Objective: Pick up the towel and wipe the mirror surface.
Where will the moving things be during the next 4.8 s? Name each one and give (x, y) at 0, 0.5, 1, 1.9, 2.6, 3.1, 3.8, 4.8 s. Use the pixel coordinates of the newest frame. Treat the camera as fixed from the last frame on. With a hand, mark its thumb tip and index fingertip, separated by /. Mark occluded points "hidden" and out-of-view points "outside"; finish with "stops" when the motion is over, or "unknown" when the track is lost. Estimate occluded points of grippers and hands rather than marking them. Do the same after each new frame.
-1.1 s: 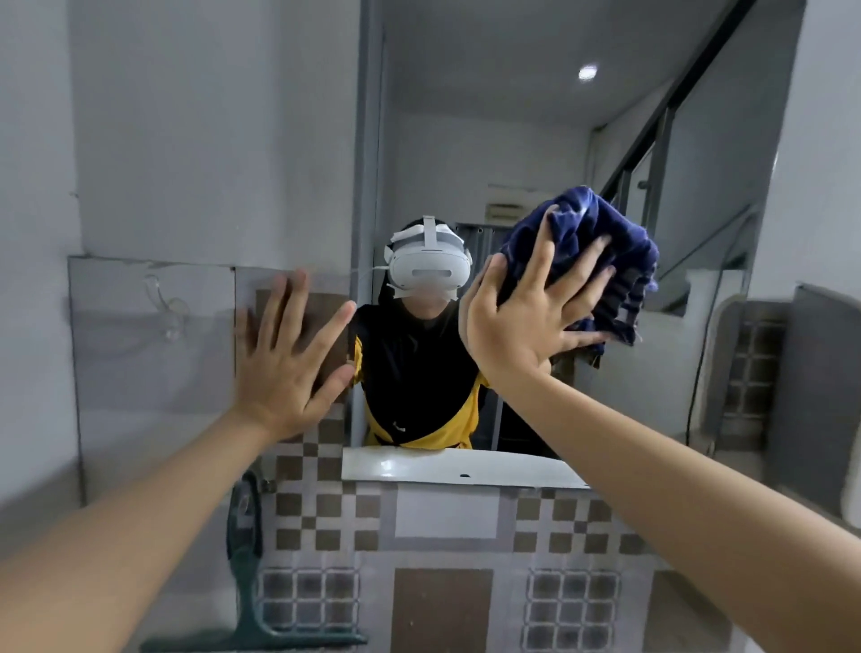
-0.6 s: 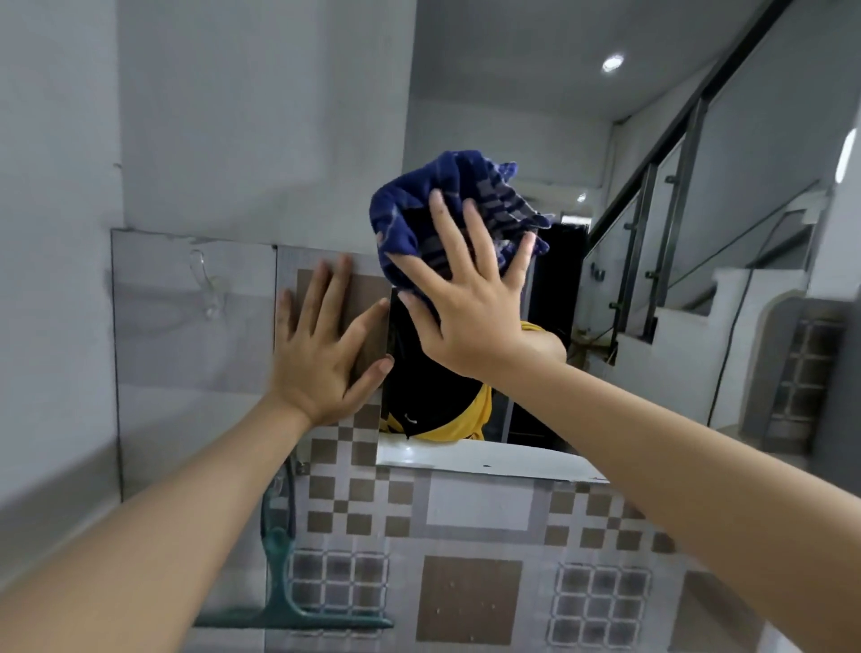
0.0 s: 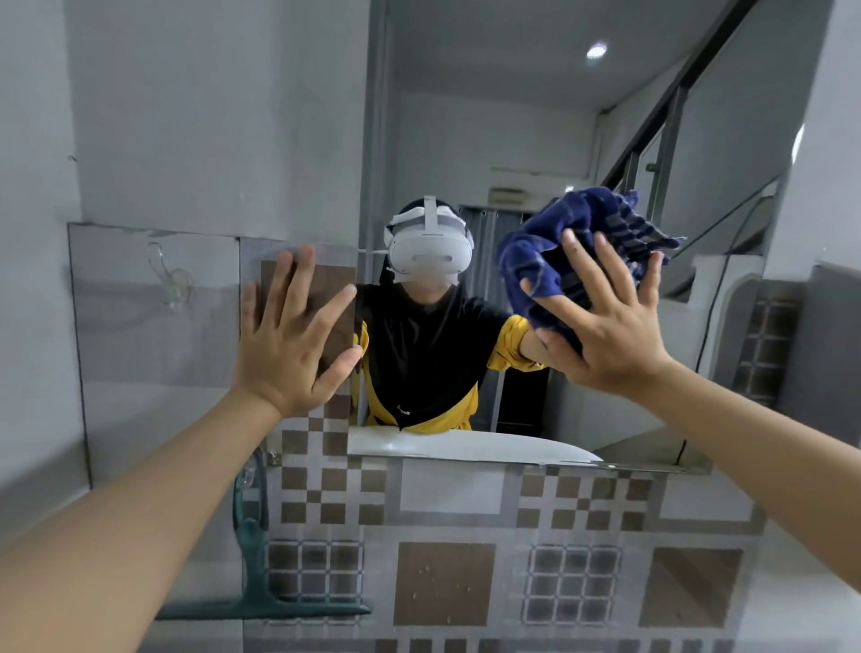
blue plaid towel: (581, 259) (709, 316) (547, 303) (475, 341) (670, 409) (536, 434) (236, 455) (112, 429)
left hand: (358, 340)/(349, 275) (360, 338)/(345, 276) (356, 354)/(348, 289) (352, 388)/(341, 307) (354, 389)/(341, 310) (351, 386)/(342, 307) (226, 384)/(253, 383) (59, 356)/(103, 328)
right hand: (538, 316)/(537, 284) (642, 313)/(701, 277) (470, 321)/(499, 279) (453, 405)/(445, 380) (601, 422)/(650, 385) (478, 431)/(542, 416) (223, 452)/(256, 376) (181, 379)/(140, 346)

